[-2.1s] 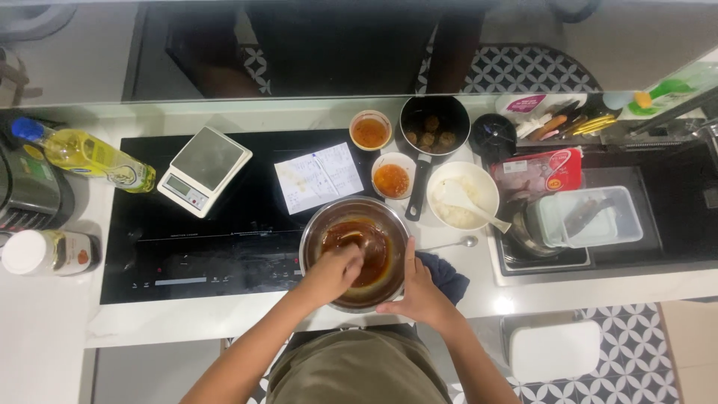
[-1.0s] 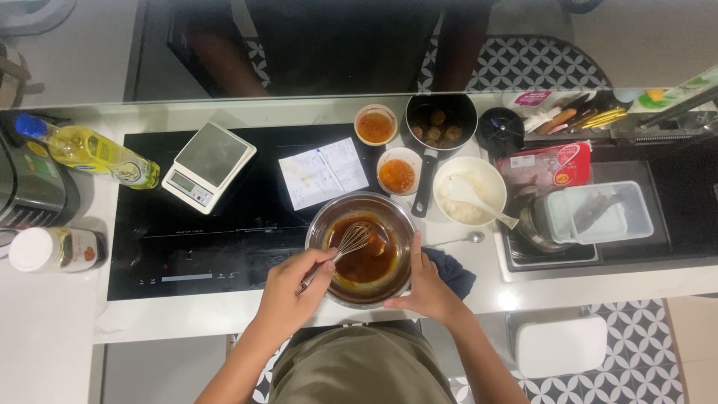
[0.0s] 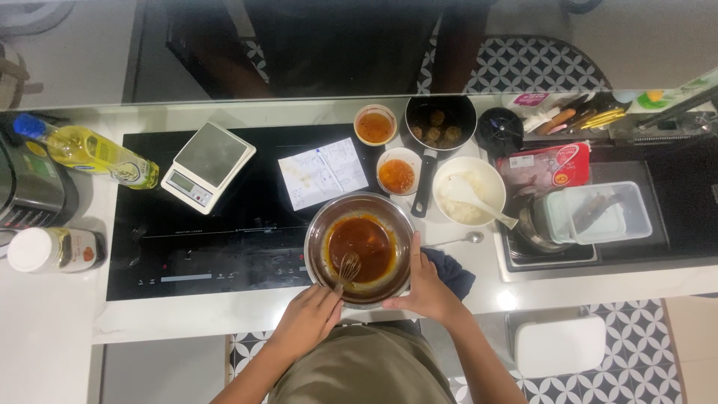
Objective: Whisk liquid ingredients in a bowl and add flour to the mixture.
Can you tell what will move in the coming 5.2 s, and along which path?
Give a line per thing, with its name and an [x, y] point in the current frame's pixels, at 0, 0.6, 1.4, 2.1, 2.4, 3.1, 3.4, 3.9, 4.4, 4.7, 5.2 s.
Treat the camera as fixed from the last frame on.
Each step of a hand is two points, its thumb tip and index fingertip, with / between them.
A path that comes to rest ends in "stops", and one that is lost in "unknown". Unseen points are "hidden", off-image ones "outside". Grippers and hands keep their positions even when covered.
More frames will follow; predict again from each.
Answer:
wire whisk: [343, 278] [342, 276] [342, 270] [341, 271] [339, 270] [324, 266] [315, 258] [417, 260] outside [642, 236] hidden
left hand: [340, 307]/[340, 287] [337, 310]/[335, 291] [337, 306]/[337, 287] [338, 307]/[337, 289] [337, 305]/[335, 290] [305, 280]/[310, 279] [277, 268]/[295, 284] [364, 243]/[384, 278] [521, 305]/[528, 324] [466, 307]/[458, 307] [458, 311]/[450, 310]
right hand: [382, 308]/[422, 235] [381, 305]/[422, 234] [382, 306]/[423, 234] [381, 306]/[422, 235] [381, 307]/[421, 236] [380, 308]/[418, 236] [378, 305]/[415, 238] [389, 281]/[391, 265] [715, 324]/[706, 318] [653, 252]/[656, 258] [589, 244]/[599, 237]

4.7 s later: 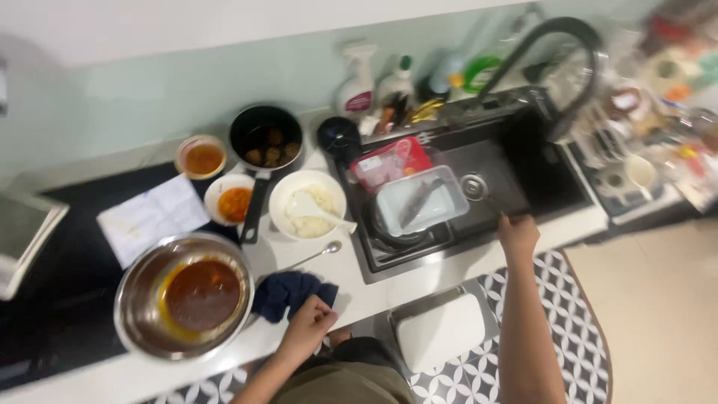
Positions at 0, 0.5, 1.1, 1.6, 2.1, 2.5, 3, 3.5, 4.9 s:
small long-handled metal spoon: [312, 256] [312, 256] [312, 249] [395, 289] [489, 228] hidden hidden hidden hidden
dark blue cloth: [292, 294] [292, 294] [285, 289] [298, 291] [336, 272] [321, 264] [311, 284] [282, 295] [282, 295]
left hand: [335, 313]/[330, 315] [318, 321]/[311, 322] [301, 299]/[300, 287] [307, 280]/[266, 263] [331, 294]/[349, 263] [334, 279]/[324, 257] [324, 306]/[331, 276] outside outside
right hand: [503, 215]/[509, 220] [464, 220]/[472, 211] [313, 270]/[304, 259] [416, 305]/[404, 285] [510, 228]/[511, 224] [472, 229]/[474, 229] [472, 226]/[483, 222] unknown

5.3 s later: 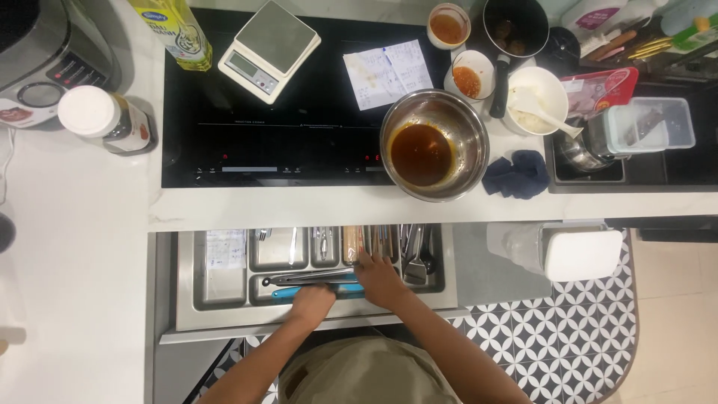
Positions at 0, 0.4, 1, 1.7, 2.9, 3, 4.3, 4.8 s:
steel mixing bowl: [434, 145] [434, 145] [434, 145] [434, 145] [434, 145] [438, 154] [287, 58] [284, 65]
cutlery drawer: [316, 281] [316, 281] [322, 263] hidden hidden hidden hidden hidden
blue silicone spatula: [319, 291] [330, 291] [273, 208] [253, 61] [174, 170] stops
metal tongs: [316, 277] [315, 279] [329, 248] hidden hidden hidden hidden hidden
white digital kitchen scale: [269, 50] [269, 50] [269, 50] [289, 75] [280, 143] stops
left hand: [322, 299]/[322, 297] [322, 297]/[323, 298] [273, 237]/[266, 236] [283, 82]/[257, 80] [178, 171]/[168, 152] [178, 174]/[169, 153] stops
right hand: [368, 285]/[363, 277] [365, 280]/[361, 274] [358, 276]/[356, 271] [328, 177]/[325, 169] [424, 214]/[410, 213] [447, 206]/[435, 196] [331, 112]/[321, 111] [323, 110]/[315, 111]

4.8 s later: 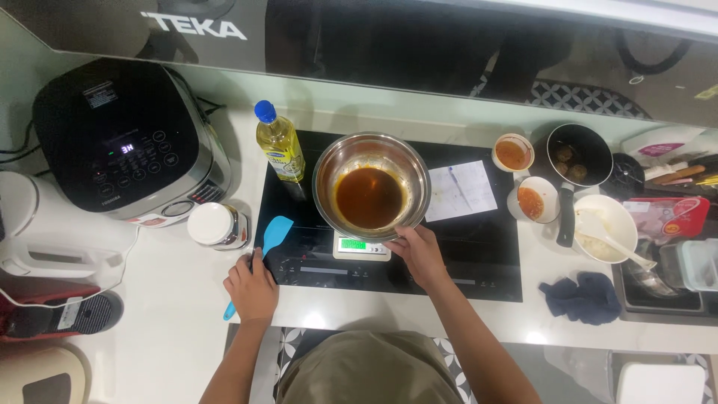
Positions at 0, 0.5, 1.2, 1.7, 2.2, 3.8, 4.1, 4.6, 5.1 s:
steel mixing bowl: [371, 187] [368, 191] [350, 198] stops
blue silicone spatula: [259, 261] [259, 261] [259, 259] [239, 272] stops
left hand: [265, 270]/[258, 248] [266, 270]/[258, 248] [266, 269]/[258, 247] [183, 278]/[183, 268] unknown
right hand: [400, 224]/[391, 221] [394, 229]/[384, 226] [390, 272]/[386, 250] [383, 277]/[379, 251] [365, 280]/[355, 255] unknown

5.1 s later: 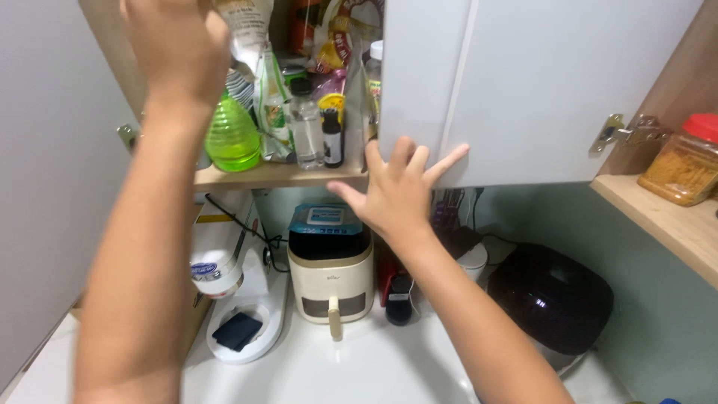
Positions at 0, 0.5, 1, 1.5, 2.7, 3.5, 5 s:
white and yellow flour bag: [288, 122] [285, 230] outside outside outside outside outside
right hand: [338, 183]/[368, 148] [359, 217]/[399, 175] outside outside outside outside outside

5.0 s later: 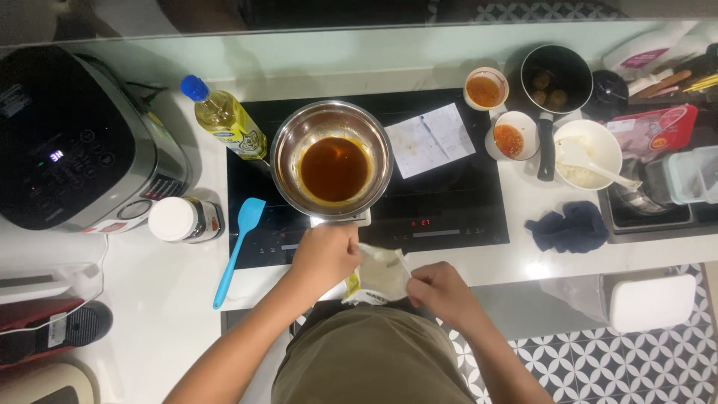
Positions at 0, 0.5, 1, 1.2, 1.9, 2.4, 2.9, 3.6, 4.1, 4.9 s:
white and yellow flour bag: [377, 276] [387, 293] [410, 293] [412, 305] [430, 291] [417, 253] [413, 197] [442, 180] [436, 181] [402, 194]
metal tablespoon: hidden hidden hidden hidden hidden hidden [346, 201] [309, 170] [306, 152] [330, 169]
left hand: [356, 249]/[354, 247] [369, 295]/[372, 285] [410, 287]/[403, 282] [413, 294]/[408, 289] [418, 297]/[419, 284] [379, 264]/[384, 249] [321, 197]/[329, 210] [297, 194]/[298, 182] [247, 170]/[260, 168] [372, 204]/[375, 201]
right hand: [412, 285]/[417, 301] [416, 302]/[429, 308] [428, 291]/[427, 306] [412, 291]/[404, 288] [467, 253]/[434, 242] [482, 224]/[460, 216] [479, 181]/[450, 176] [498, 178]/[469, 170] [494, 172]/[462, 165] [461, 167]/[431, 166]

